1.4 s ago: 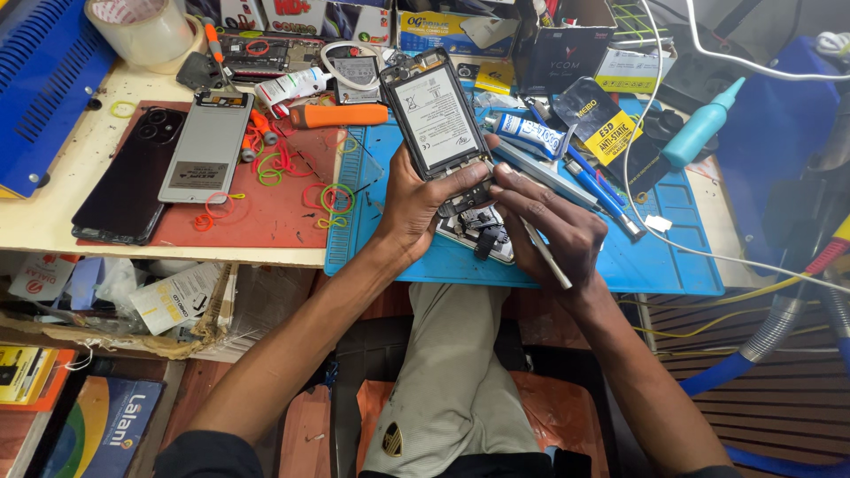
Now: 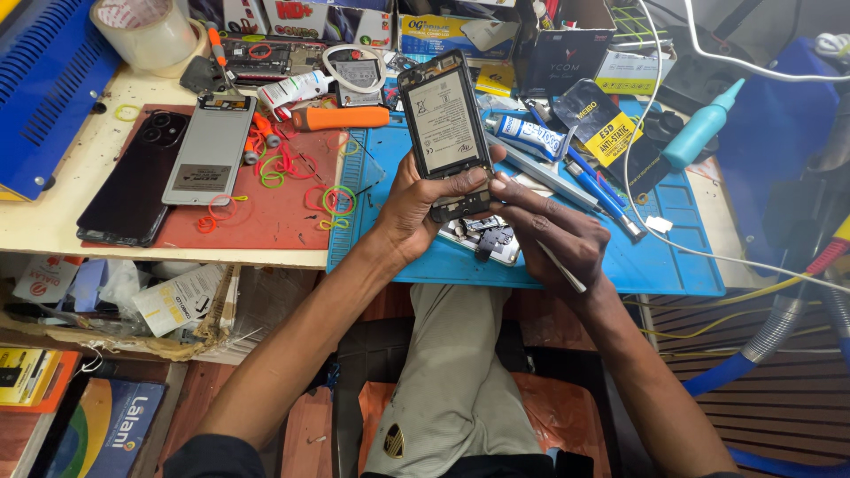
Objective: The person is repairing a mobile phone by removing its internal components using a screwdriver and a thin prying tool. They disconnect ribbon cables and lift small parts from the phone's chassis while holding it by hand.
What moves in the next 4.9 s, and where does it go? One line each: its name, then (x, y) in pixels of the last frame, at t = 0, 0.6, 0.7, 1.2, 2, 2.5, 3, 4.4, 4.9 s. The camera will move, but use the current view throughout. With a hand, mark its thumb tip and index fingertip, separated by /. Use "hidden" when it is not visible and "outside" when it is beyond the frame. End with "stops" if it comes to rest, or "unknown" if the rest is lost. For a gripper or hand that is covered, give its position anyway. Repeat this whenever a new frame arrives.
opened phone chassis with white battery: (446, 133) (447, 133) (448, 134) (446, 134) (452, 130) (443, 137) (453, 145) (459, 134) (451, 153)
thin silver metal tool: (556, 263) (556, 258) (562, 254) (565, 236) (544, 204) (542, 196) (553, 197) (589, 179) (632, 149)
left hand: (480, 178)/(482, 142) (484, 180)/(483, 137) (483, 178)/(482, 138) (490, 177)/(485, 144) (491, 183)/(466, 129) (489, 185)/(461, 133) (494, 192)/(469, 138) (467, 152)/(490, 128) (479, 179)/(480, 109)
right hand: (505, 212)/(498, 209) (506, 205)/(505, 196) (510, 202)/(511, 192) (544, 178)/(536, 158) (493, 172)/(504, 173) (492, 171)/(495, 168) (503, 174)/(507, 175) (645, 151)/(564, 152) (585, 151)/(588, 143)

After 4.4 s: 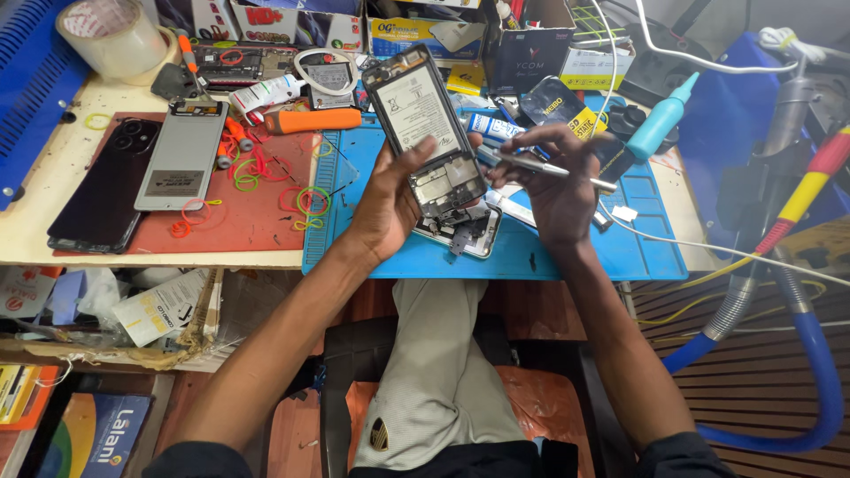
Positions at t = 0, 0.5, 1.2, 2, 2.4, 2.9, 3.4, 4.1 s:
opened phone chassis with white battery: (424, 130) (418, 149) (408, 148) stops
thin silver metal tool: (551, 170) (590, 140) (571, 192) (561, 193) (561, 196) (553, 200) (524, 230) (519, 236)
left hand: (431, 147)/(454, 124) (446, 174)/(445, 106) (442, 170)/(435, 125) (445, 170)/(439, 129) (444, 171)/(439, 128) (446, 171)/(441, 124) (448, 179)/(443, 123) (452, 178)/(447, 128)
right hand: (600, 141)/(527, 145) (545, 142)/(550, 136) (492, 175)/(510, 168) (485, 176)/(500, 172) (484, 176)/(501, 177) (480, 175)/(498, 175) (476, 178)/(482, 180) (476, 184)/(482, 183)

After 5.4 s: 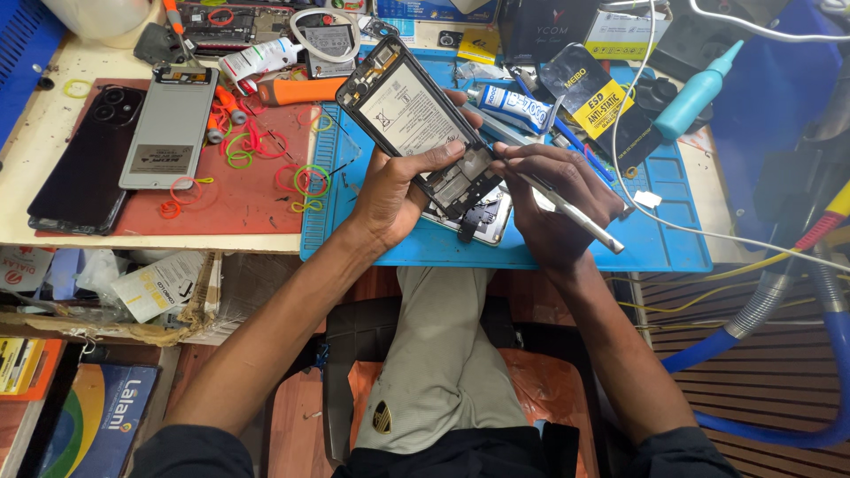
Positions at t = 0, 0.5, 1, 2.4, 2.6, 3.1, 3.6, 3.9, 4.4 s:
opened phone chassis with white battery: (418, 126) (420, 127) (421, 131) (427, 144) stops
thin silver metal tool: (568, 210) (572, 211) (517, 252) (561, 199) (555, 211) (531, 233) (531, 244) (528, 244) (493, 255)
left hand: (458, 150)/(457, 100) (460, 154)/(461, 101) (456, 160)/(461, 113) (456, 164)/(464, 122) (458, 165)/(468, 122) (456, 163)/(466, 121) (461, 170)/(471, 125) stops
right hand: (496, 162)/(518, 161) (497, 165)/(519, 164) (485, 192)/(490, 185) (485, 172)/(510, 169) (486, 174)/(510, 172) (488, 186)/(495, 180) (491, 187)/(498, 182) (490, 187)/(498, 181) (486, 198)/(484, 190)

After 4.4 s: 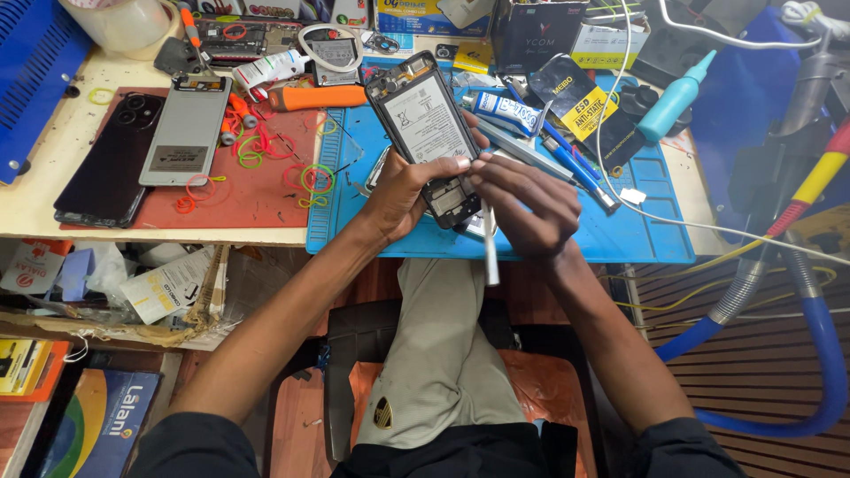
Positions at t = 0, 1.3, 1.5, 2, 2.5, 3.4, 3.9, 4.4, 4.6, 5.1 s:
opened phone chassis with white battery: (428, 135) (436, 143) (437, 143) (438, 142) (443, 154) (419, 141) (394, 132) (370, 123) (381, 122) (396, 122)
thin silver metal tool: (489, 239) (533, 209) (535, 207) (550, 190) (562, 170) (558, 175) (542, 200) (516, 219) stops
left hand: (461, 165)/(471, 125) (465, 171)/(477, 128) (464, 172)/(478, 127) (466, 173)/(479, 124) (475, 164)/(481, 131) (449, 142)/(452, 111) (419, 125)/(417, 98) (379, 98)/(382, 79) (370, 90)/(404, 82) (325, 96)/(390, 57)
right hand: (481, 186)/(479, 178) (490, 171)/(500, 164) (488, 172)/(500, 163) (493, 156)/(512, 152) (490, 155)/(511, 145) (504, 149)/(498, 139) (485, 153)/(491, 153) (462, 177)/(464, 172) (462, 178)/(465, 171) (468, 186)/(476, 177)

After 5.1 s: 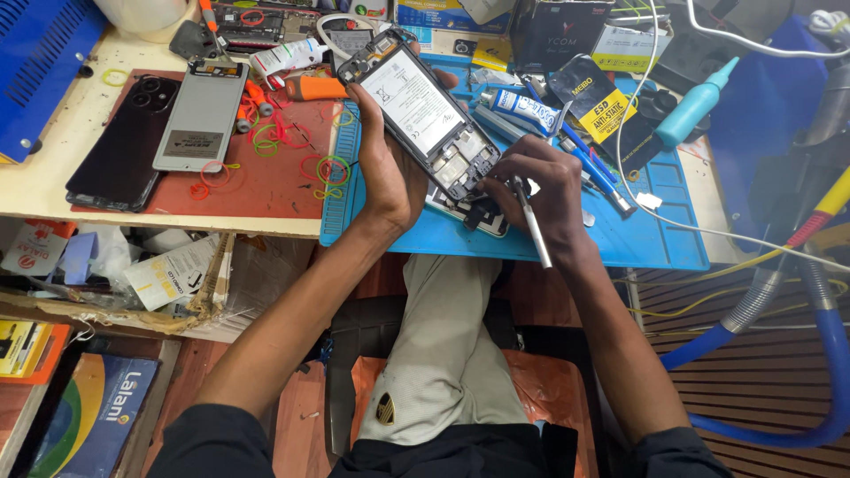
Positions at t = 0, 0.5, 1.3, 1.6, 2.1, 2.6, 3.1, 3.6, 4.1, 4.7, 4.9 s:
opened phone chassis with white battery: (418, 116) (410, 98) (484, 96) (466, 161) (478, 146) (467, 130) (447, 112) (427, 106) (445, 92) (449, 106) (474, 124)
thin silver metal tool: (533, 226) (566, 210) (632, 164) (627, 155) (625, 143) (590, 162) (584, 212) (606, 184) (595, 135) (592, 174) (626, 158)
left hand: (348, 86)/(415, 49) (354, 87)/(405, 52) (357, 98)/(427, 83) (418, 100)/(440, 84) (461, 113)/(510, 117) (443, 105)/(490, 107) (387, 77)/(476, 81) (365, 85)/(451, 79) (456, 153)/(455, 71) (472, 164)/(456, 50) (355, 155)/(472, 47)
right hand: (485, 183)/(494, 175) (525, 150)/(504, 150) (568, 106)/(548, 135) (548, 109)/(532, 138) (571, 85)/(542, 110) (543, 97)/(523, 104) (555, 127)/(531, 134) (548, 124)/(550, 139) (527, 136)/(531, 122) (533, 133)/(520, 136) (564, 118)/(540, 128)

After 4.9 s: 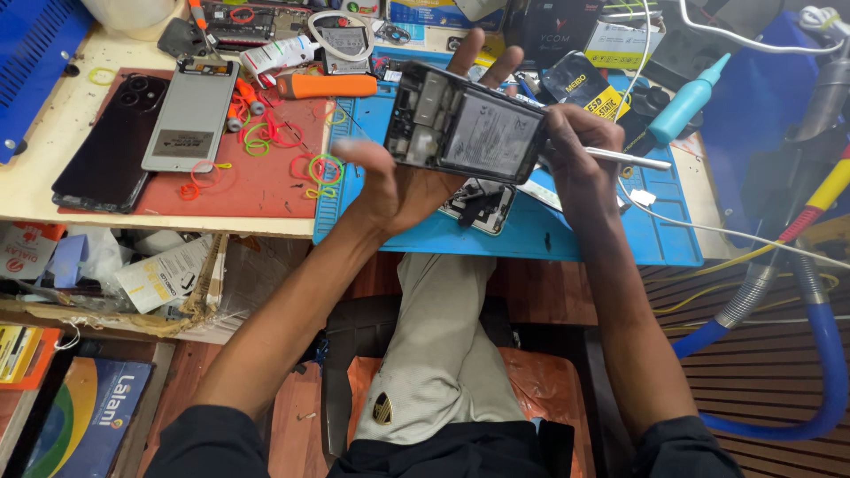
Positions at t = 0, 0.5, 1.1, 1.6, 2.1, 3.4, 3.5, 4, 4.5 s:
opened phone chassis with white battery: (467, 123) (445, 228) (470, 199) (467, 208) (446, 210) (470, 227) (471, 228) (470, 219) (455, 202)
thin silver metal tool: (619, 157) (588, 175) (603, 132) (604, 146) (619, 139) (595, 136) (598, 136) (580, 145) (526, 149)
left hand: (347, 155)/(465, 46) (495, 173)/(536, 151) (490, 157)/(517, 122) (494, 159)/(501, 139) (472, 134)/(480, 131) (513, 149)/(512, 155) (511, 147)/(515, 155) (505, 133)/(512, 139) (472, 113)/(471, 128)
right hand: (557, 117)/(533, 127) (504, 160)/(497, 155) (553, 123)/(553, 113) (534, 132)/(551, 121) (556, 120)/(573, 114) (528, 147)/(534, 137) (530, 146)/(536, 136) (539, 143)/(540, 134) (501, 155)/(518, 130)

